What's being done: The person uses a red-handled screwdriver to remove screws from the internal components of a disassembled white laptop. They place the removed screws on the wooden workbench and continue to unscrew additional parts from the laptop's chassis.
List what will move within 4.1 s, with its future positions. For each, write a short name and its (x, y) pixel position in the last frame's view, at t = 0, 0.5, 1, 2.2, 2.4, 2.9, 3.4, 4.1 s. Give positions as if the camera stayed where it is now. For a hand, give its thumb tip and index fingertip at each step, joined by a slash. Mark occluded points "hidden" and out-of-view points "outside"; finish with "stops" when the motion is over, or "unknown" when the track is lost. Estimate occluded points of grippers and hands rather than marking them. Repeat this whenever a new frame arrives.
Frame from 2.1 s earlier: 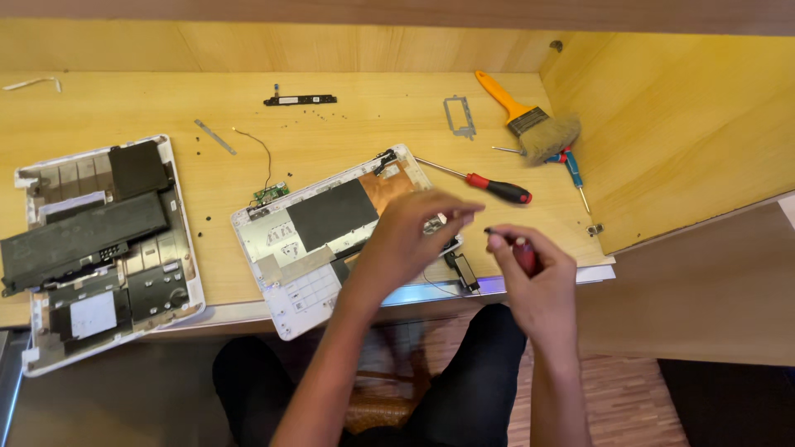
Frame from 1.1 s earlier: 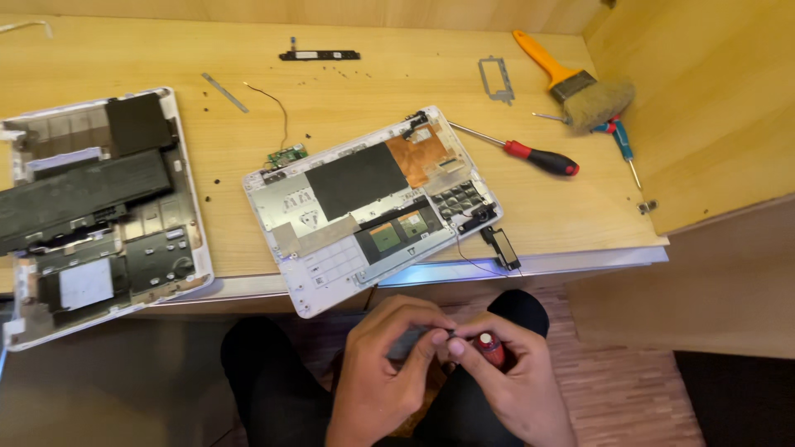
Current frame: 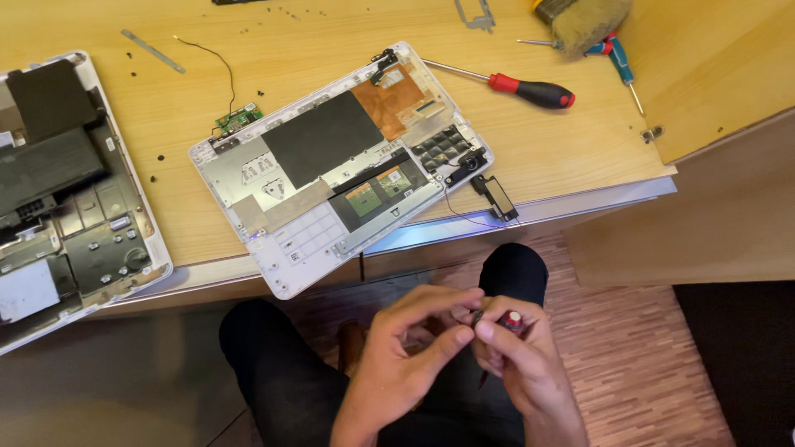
screwdriver with red and clear handle: (511, 323) (506, 337) (532, 331) (572, 343) (575, 352) (562, 362) (528, 343) (546, 360)
small metal bar magnet: (476, 318) (449, 313) (476, 324) (496, 352) (495, 354) (484, 356) hidden hidden
left hand: (473, 332)/(480, 296) (451, 318)/(456, 307) (478, 330)/(488, 321) (493, 356)/(484, 347) (491, 357)/(482, 348) (481, 357)/(479, 335) (477, 336)/(480, 332) (459, 321)/(459, 316)
right hand: (479, 325)/(486, 340) (564, 273)/(557, 315) (632, 287)/(613, 335) (712, 326)/(677, 367) (716, 341)/(679, 391) (714, 362)/(664, 412) (653, 361)/(615, 397) (460, 337)/(489, 351)

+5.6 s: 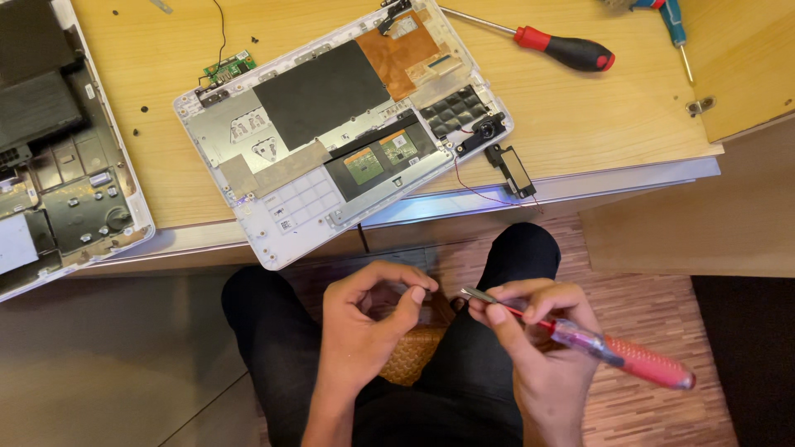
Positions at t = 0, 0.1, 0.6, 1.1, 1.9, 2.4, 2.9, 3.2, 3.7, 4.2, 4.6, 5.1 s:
screwdriver with red and clear handle: (584, 341) (590, 325) (603, 356) (591, 359) (561, 322) (562, 330) (574, 345) (587, 374) (585, 376) (572, 381) stops
small metal bar magnet: (479, 294) (492, 294) (486, 320) (476, 320) (476, 331) (472, 337) (476, 336) (476, 339) (476, 339) (466, 337) (465, 330) (463, 330)
left hand: (421, 288)/(426, 289) (424, 295)/(424, 292) (440, 316)/(442, 316) (443, 322)/(446, 324) (449, 340)/(446, 336) (445, 340)/(447, 336) (446, 337)/(451, 333) (445, 333)/(451, 330) (436, 325)/(455, 328) (455, 331)/(454, 328) (459, 324)/(457, 320) (448, 315)/(449, 318)
right hand: (494, 312)/(528, 318) (509, 308)/(545, 310) (504, 335)/(540, 337) (495, 335)/(528, 339) (499, 332)/(521, 328) (494, 341)/(518, 334) (495, 348)/(526, 343) (493, 362)/(532, 356) (488, 360)/(529, 358) (468, 351)/(490, 332) (467, 344)/(478, 344) (468, 350)/(474, 340)

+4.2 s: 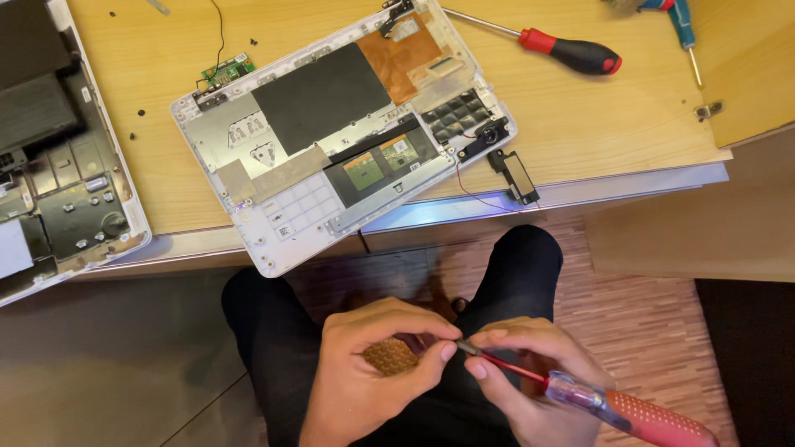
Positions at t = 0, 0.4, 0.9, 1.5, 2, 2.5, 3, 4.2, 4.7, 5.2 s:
screwdriver with red and clear handle: (578, 395) (576, 398) (578, 403) (584, 408) (564, 416) (561, 421) (554, 413) (553, 400) (556, 396) (550, 400)
small metal bar magnet: (468, 348) (468, 342) (465, 341) (468, 348) (456, 348) (458, 349) (457, 342) (469, 327) (466, 324) (458, 334)
left hand: (458, 342)/(456, 339) (462, 336)/(460, 332) (450, 326)/(451, 328) (430, 336)/(442, 327) (443, 344)/(443, 330) (436, 324)/(455, 330) (438, 318)/(455, 325) (439, 305)/(446, 306) (453, 317)/(452, 310) (437, 315)/(448, 318)
right hand: (470, 362)/(493, 342) (469, 355)/(481, 355) (471, 362)/(477, 352) (474, 363)/(486, 362) (463, 377)/(471, 368) (468, 380)/(469, 371) (462, 365)/(473, 363) (473, 342)/(492, 349) (469, 340)/(483, 345) (466, 353)/(473, 355)

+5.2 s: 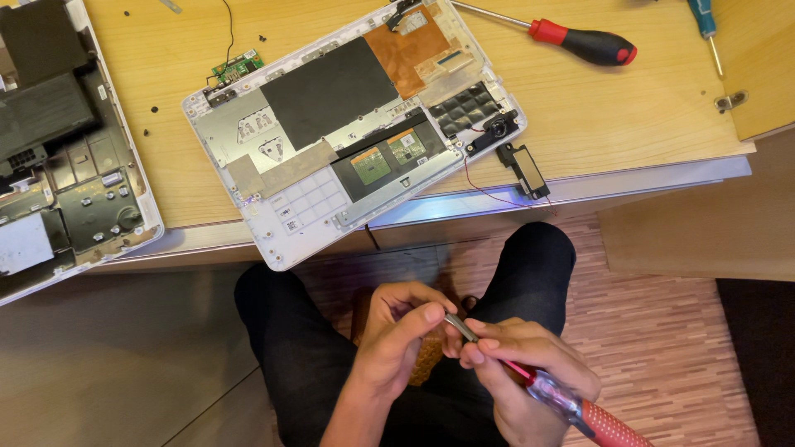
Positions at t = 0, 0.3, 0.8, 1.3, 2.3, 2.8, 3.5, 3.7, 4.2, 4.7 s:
screwdriver with red and clear handle: (555, 396) (548, 400) (551, 388) (573, 377) (585, 385) (579, 402) (550, 389) (557, 400) (561, 407) (544, 405)
small metal bar magnet: (462, 328) (457, 330) (464, 328) (486, 343) (476, 345) (479, 368) (452, 345) (461, 353) (476, 347) (457, 350)
left hand: (441, 308)/(453, 313) (441, 309)/(450, 316) (440, 291)/(469, 287) (485, 338)/(487, 333) (477, 344)/(476, 340) (481, 374)/(476, 362) (445, 346)/(447, 333) (452, 352)/(452, 340) (456, 331)/(460, 335) (443, 336)/(443, 339)
right hand: (470, 347)/(478, 349) (467, 353)/(483, 355) (468, 343)/(485, 345) (504, 371)/(523, 357) (509, 368)/(530, 364) (501, 379)/(524, 399) (480, 373)/(490, 367) (464, 396)/(506, 335) (465, 361)/(488, 372) (452, 373)/(466, 373)

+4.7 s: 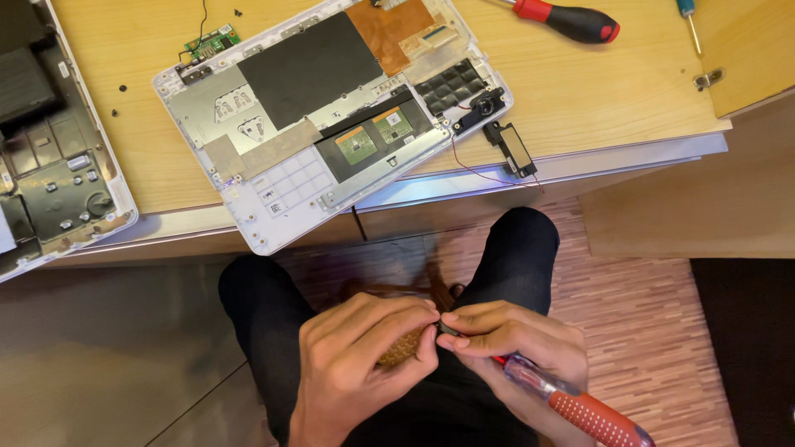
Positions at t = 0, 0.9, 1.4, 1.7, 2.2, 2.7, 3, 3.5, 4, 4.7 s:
screwdriver with red and clear handle: (534, 377) (546, 370) (568, 329) (579, 338) (574, 378) (566, 381) (601, 404) (553, 399) (541, 396) (528, 365)
small metal bar magnet: (448, 329) (451, 346) (470, 336) (481, 330) (474, 337) (462, 342) (492, 356) (444, 350) (433, 346) (428, 328)
tiny black screw: hidden hidden hidden hidden hidden hidden (371, 329) (410, 338) (413, 336) (413, 322)
left hand: (434, 315)/(434, 318) (449, 347)/(443, 337) (471, 335)/(469, 327) (468, 329)/(463, 328) (467, 334)/(458, 329) (455, 334)/(452, 338) (373, 329)/(378, 326) (406, 345)/(410, 337) (409, 340)/(415, 337) (416, 331)/(411, 322)
right hand: (443, 351)/(458, 351) (452, 359)/(472, 322) (483, 327)/(525, 273) (488, 326)/(542, 292) (480, 346)/(531, 349) (466, 355)/(516, 378) (505, 380)/(545, 395) (449, 372)/(495, 387) (440, 368)/(482, 384) (433, 339)/(478, 356)

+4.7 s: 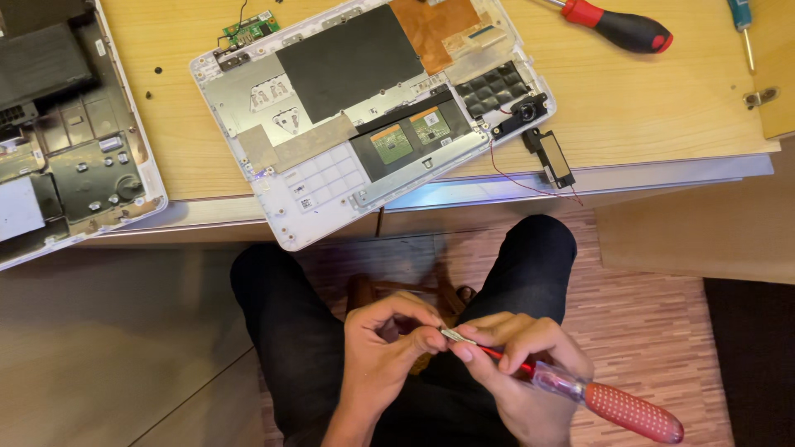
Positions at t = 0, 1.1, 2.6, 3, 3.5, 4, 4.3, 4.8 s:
screwdriver with red and clear handle: (560, 382) (576, 381) (564, 377) (588, 335) (640, 44) (580, 59) (583, 64) (629, 98)
small metal bar magnet: (455, 335) (472, 335) (468, 330) (484, 298) hidden hidden hidden hidden
left hand: (443, 337)/(436, 327) (451, 331)/(454, 327) (430, 309)/(444, 306) (437, 296)/(442, 290) (415, 186)/(408, 164) (415, 179)/(407, 163) (416, 181)/(410, 165) (476, 146)/(477, 144)
right hand: (460, 347)/(507, 369) (474, 347)/(524, 364) (471, 344)/(514, 361) (489, 311)/(538, 295) (518, 94)/(575, 88) (498, 107)/(542, 100) (496, 107)/(541, 100) (507, 136)/(563, 125)

